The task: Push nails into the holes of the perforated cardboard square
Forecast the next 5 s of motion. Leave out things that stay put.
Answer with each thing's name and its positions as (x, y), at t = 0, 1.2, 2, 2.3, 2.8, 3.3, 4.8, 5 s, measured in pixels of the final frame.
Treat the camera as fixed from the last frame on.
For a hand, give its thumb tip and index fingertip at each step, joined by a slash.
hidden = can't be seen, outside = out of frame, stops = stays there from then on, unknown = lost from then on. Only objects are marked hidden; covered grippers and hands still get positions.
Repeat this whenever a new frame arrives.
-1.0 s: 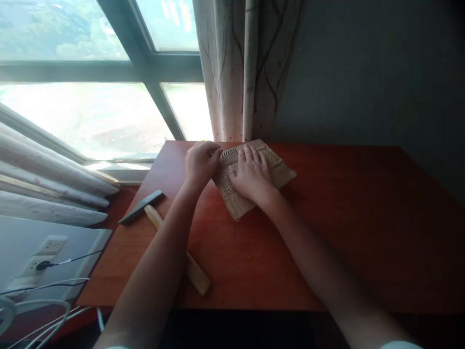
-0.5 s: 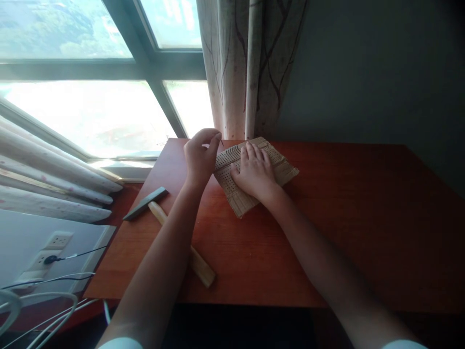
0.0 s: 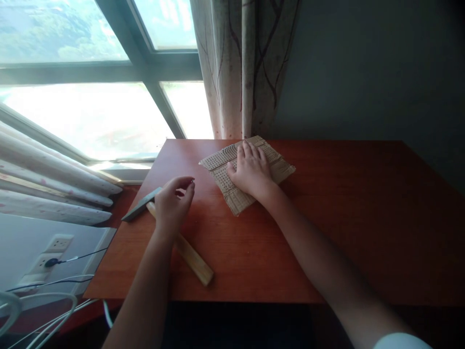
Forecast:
dark metal nail: (193, 181) hidden hidden hidden hidden (192, 208) stops
dark metal nail: hidden hidden (224, 153) (223, 154) (220, 141) (188, 178) (189, 203) (189, 204)
left hand: (192, 185)/(193, 181) (204, 170)/(206, 163) (224, 151)/(224, 152) (221, 152)/(222, 152) (214, 132)/(216, 133) (189, 182)/(187, 179) (190, 202)/(188, 201) (188, 201)/(187, 200)
right hand: (230, 163)/(240, 145) (230, 163)/(239, 146) (229, 162)/(233, 153) stops

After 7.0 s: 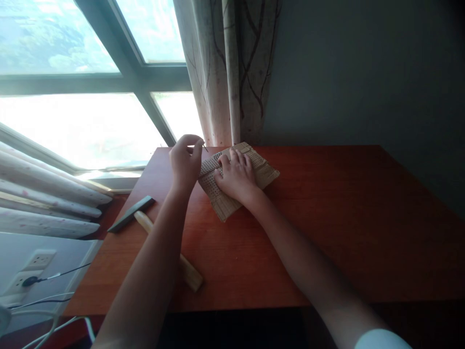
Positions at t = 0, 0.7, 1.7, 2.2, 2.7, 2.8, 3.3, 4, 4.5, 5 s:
dark metal nail: (206, 148) (176, 206) (180, 211) (177, 212) hidden hidden hidden (176, 215) stops
dark metal nail: hidden hidden hidden hidden hidden (213, 160) (213, 155) (176, 181) (166, 208) (167, 210)
left hand: (202, 142)/(204, 144) (175, 205)/(173, 204) (180, 209)/(178, 209) (177, 205)/(176, 203) (208, 166)/(210, 163) (212, 160)/(213, 158) (210, 154)/(213, 154) (175, 177)/(171, 174) (168, 212)/(166, 206) (166, 211)/(167, 204)

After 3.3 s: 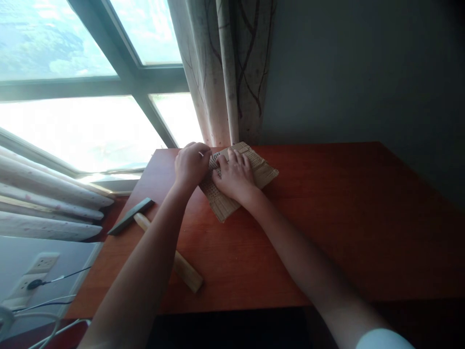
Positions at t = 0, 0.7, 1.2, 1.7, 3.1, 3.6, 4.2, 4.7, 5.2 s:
dark metal nail: (211, 155) (174, 183) (165, 210) (166, 212) (174, 214) hidden hidden hidden hidden
left hand: (208, 154)/(211, 155) (173, 178)/(169, 175) (166, 213)/(165, 207) (165, 212)/(166, 205) (174, 209)/(175, 204) (196, 170)/(200, 165) (214, 156)/(215, 154) (212, 154)/(215, 155) (209, 148)/(212, 149)

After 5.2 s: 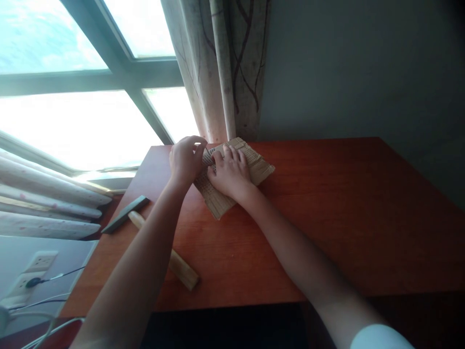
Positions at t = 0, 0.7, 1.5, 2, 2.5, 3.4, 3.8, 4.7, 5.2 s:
dark metal nail: (207, 148) (170, 179) (163, 205) (167, 206) (169, 209) (170, 210) (170, 209) (173, 213) (173, 213)
left hand: (203, 145)/(207, 145) (170, 180)/(169, 176) (161, 207)/(165, 204) (166, 208)/(171, 204) (169, 207)/(168, 203) (171, 208)/(171, 205) (171, 207)/(171, 204) (172, 200)/(172, 197) (201, 155)/(204, 155)

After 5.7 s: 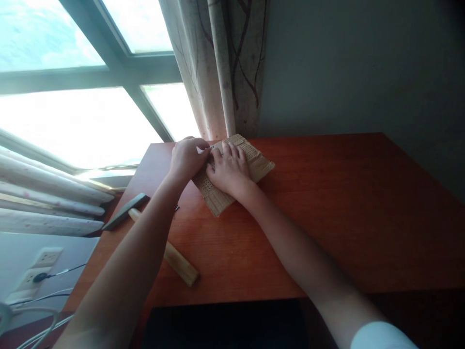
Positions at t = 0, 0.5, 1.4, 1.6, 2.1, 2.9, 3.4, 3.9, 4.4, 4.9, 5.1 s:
dark metal nail: (211, 149) (205, 131) (172, 206) (173, 206) (171, 210) hidden hidden hidden hidden hidden hidden
dark metal nail: hidden hidden hidden hidden hidden (211, 147) (211, 146) (194, 126) (158, 192) (172, 208) (171, 208)
left hand: (207, 149)/(209, 150) (198, 125)/(198, 127) (173, 207)/(172, 207) (175, 207)/(173, 206) (162, 199)/(161, 197) (207, 150)/(209, 149) (208, 144)/(211, 146) (186, 115)/(186, 118) (158, 191)/(156, 191) (172, 206)/(169, 207) (173, 205)/(169, 207)

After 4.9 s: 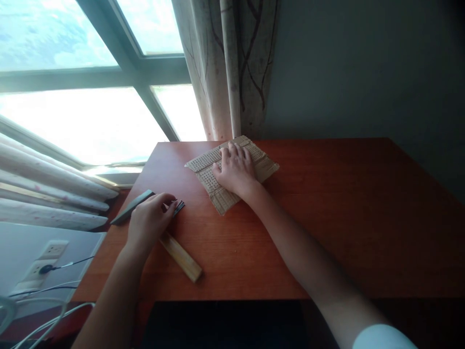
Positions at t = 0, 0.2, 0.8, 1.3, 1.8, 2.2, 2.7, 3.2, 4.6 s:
dark metal nail: hidden hidden hidden hidden (219, 149) (220, 146) (194, 122) (167, 199) (169, 208)
left hand: (178, 203)/(174, 204) (178, 203)/(174, 205) (178, 193)/(178, 194) (210, 155)/(213, 154) (218, 149)/(220, 149) (219, 145)/(221, 147) (179, 109)/(182, 108) (168, 201)/(167, 196) (166, 206)/(167, 200)

